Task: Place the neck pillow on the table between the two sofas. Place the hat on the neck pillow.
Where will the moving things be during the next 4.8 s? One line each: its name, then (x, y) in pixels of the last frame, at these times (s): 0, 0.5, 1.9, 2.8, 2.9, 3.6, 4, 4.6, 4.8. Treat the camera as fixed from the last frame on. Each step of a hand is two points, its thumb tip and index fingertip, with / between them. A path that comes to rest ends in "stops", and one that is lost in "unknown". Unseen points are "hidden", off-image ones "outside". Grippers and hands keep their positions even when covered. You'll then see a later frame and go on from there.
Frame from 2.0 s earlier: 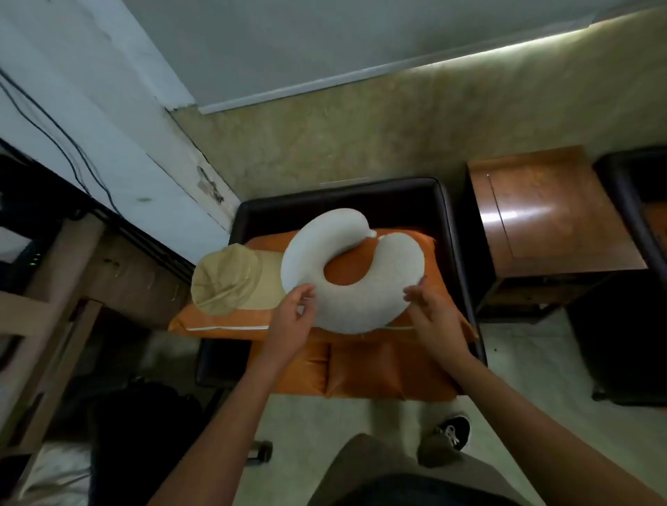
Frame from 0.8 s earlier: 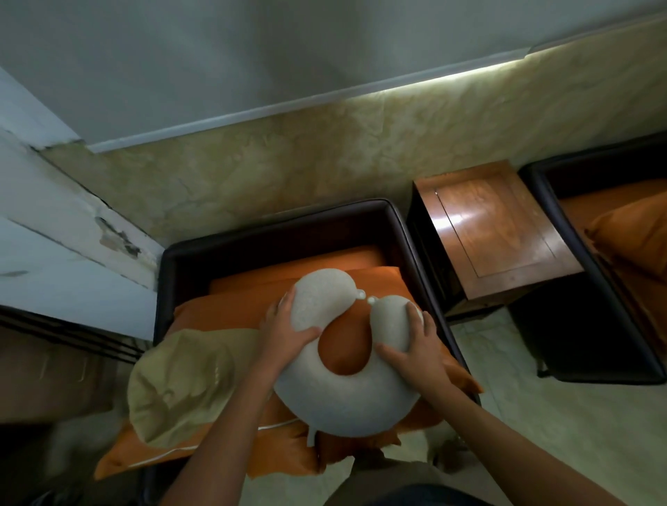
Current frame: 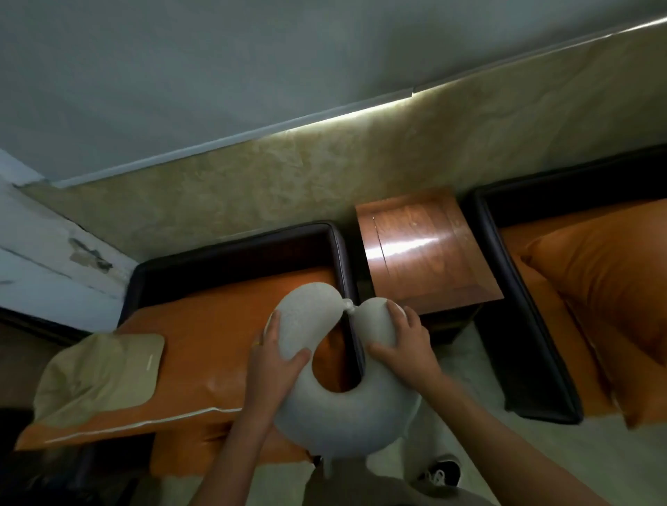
white U-shaped neck pillow: (342, 388) (370, 343) (408, 226) (402, 230) stops
left hand: (309, 349)/(273, 308) (334, 316)/(304, 286) (400, 228)/(377, 215) (394, 230)/(382, 214) (395, 235)/(383, 221) (373, 441)/(365, 427) outside outside outside
right hand: (370, 345)/(390, 299) (384, 299)/(397, 259) (427, 223)/(433, 199) (434, 214)/(434, 195) (434, 219)/(435, 200) (402, 365)/(394, 363) outside outside outside

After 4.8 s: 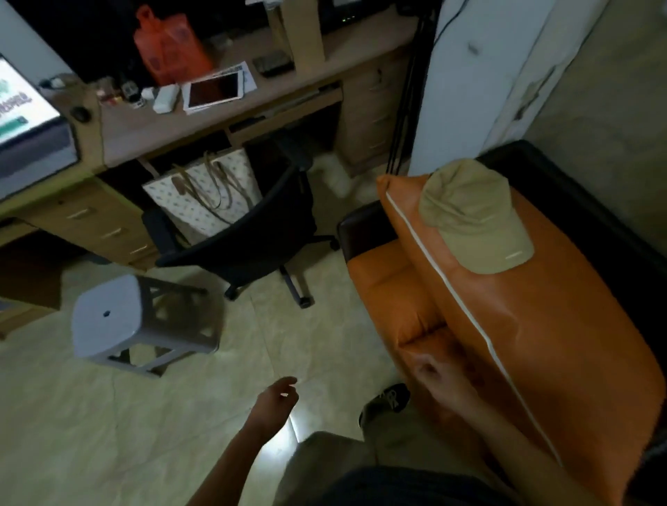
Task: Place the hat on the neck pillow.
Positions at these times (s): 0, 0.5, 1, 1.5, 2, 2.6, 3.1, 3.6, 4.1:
khaki baseball cap: (474, 214) (474, 214) (470, 226) (473, 253) (475, 315) outside outside outside outside
left hand: (295, 396)/(298, 384) (402, 221)/(404, 214) (444, 180)/(436, 173) (473, 182)/(478, 164) (518, 244)/(551, 214) outside outside outside outside
right hand: (415, 371)/(410, 364) (502, 230)/(498, 222) (498, 187)/(522, 183) (516, 229)/(562, 219) (528, 314)/(604, 338) outside outside outside unknown

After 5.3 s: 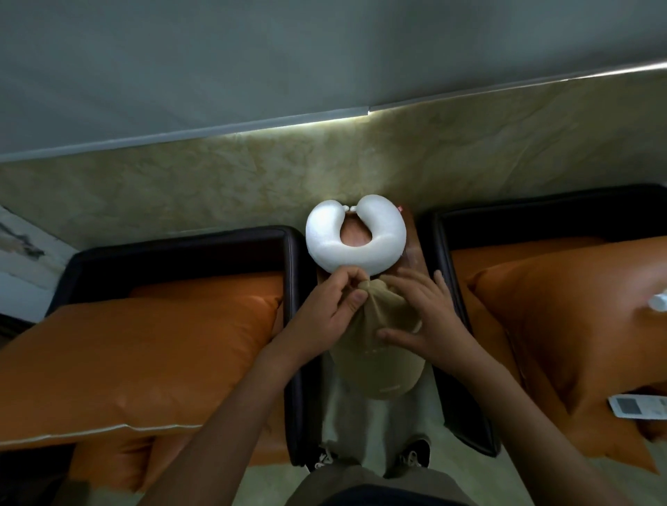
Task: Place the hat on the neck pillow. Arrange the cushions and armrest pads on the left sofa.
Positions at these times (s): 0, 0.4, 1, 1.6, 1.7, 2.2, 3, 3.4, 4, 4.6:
khaki baseball cap: (378, 336) (352, 350) (361, 296) (363, 236) (358, 233) (354, 231) (356, 221) stops
left hand: (366, 291)/(371, 285) (313, 303)/(320, 296) (319, 232)/(327, 221) (328, 207)/(328, 195) (325, 204)/(325, 196) (356, 230)/(337, 215) (328, 297)/(320, 295) (314, 400)/(311, 387) outside outside
right hand: (377, 329)/(380, 281) (353, 292)/(356, 294) (379, 238)/(369, 233) (374, 196)/(370, 185) (366, 199)/(365, 186) (363, 224)/(374, 201) (371, 260)/(382, 245) (360, 340)/(356, 325) (297, 484)/(282, 460) outside

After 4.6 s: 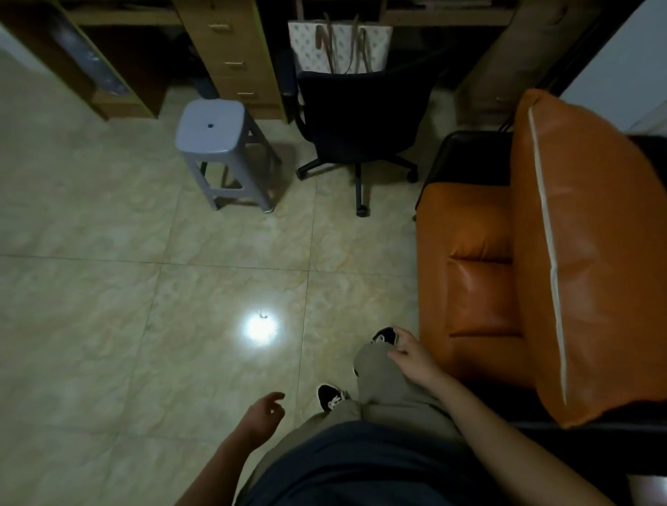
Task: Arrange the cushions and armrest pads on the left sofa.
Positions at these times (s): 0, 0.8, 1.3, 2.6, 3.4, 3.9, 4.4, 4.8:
large orange cushion with white zipper: (594, 261) (594, 261) (594, 261) (617, 262) (636, 264) (631, 262) stops
left hand: (277, 411)/(280, 400) (408, 188)/(412, 184) (557, 150)/(583, 139) (651, 195)/outside outside outside outside outside
right hand: (388, 351)/(393, 329) (482, 195)/(490, 177) (596, 218)/(627, 217) outside outside outside outside outside

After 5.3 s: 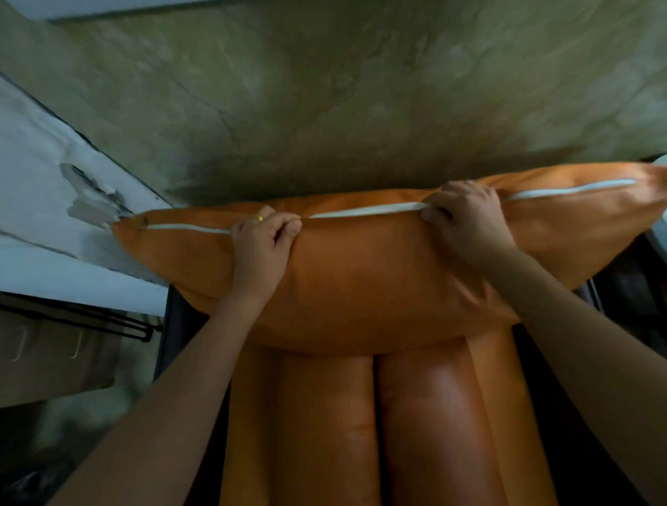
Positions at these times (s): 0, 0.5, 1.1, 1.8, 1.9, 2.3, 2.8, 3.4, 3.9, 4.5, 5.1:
large orange cushion with white zipper: (370, 266) (371, 280) (365, 272) (375, 272) (372, 270) (366, 264) stops
small orange armrest pad: (323, 430) (323, 430) (323, 430) (323, 430) (323, 430) (323, 430) (338, 449) (328, 435) (297, 426) (302, 432) (259, 431)
left hand: (295, 219)/(298, 220) (339, 276)/(321, 230) (285, 246)/(271, 220) (250, 267)/(218, 250) (251, 274)/(215, 261) (329, 414)/(289, 383) (285, 492)/(267, 474) outside/(240, 494) outside outside outside
right hand: (427, 210)/(427, 207) (392, 270)/(405, 230) (420, 255)/(428, 220) (474, 240)/(503, 210) (477, 248)/(506, 218) (415, 363)/(434, 323) (346, 466)/(361, 419) outside/(301, 468) outside/(242, 481) (302, 387)/(305, 347) (250, 427)/(226, 380)

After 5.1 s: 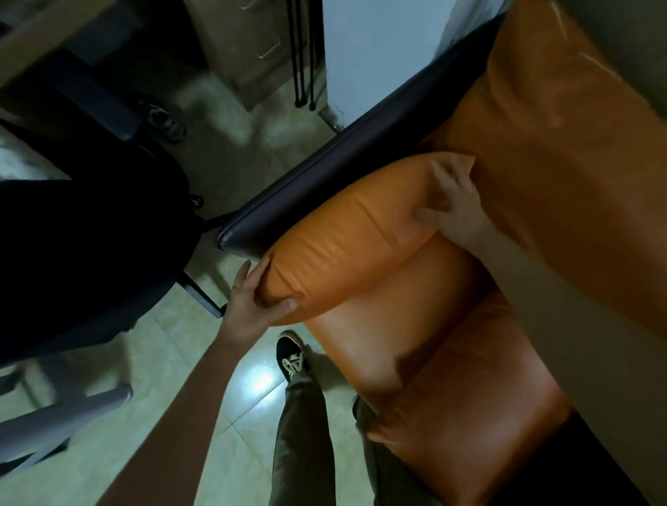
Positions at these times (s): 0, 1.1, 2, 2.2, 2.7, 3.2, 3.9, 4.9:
small orange armrest pad: (360, 235) (350, 223) (364, 213) stops
small orange armrest pad: (474, 402) (474, 402) (474, 402) (474, 402) (466, 371) (471, 378) (530, 436) (543, 466)
left hand: (301, 303)/(270, 252) (266, 288)/(255, 272) (358, 308)/(372, 288) (432, 333)/(448, 308) (522, 379)/(503, 315) (540, 410)/(525, 340) outside/(613, 485) (645, 486)/outside
right hand: (417, 213)/(434, 164) (375, 203)/(397, 163) (450, 306)/(478, 276) (495, 377)/(537, 359) (515, 429)/(534, 433) (522, 442)/(528, 451) outside (519, 500)/outside

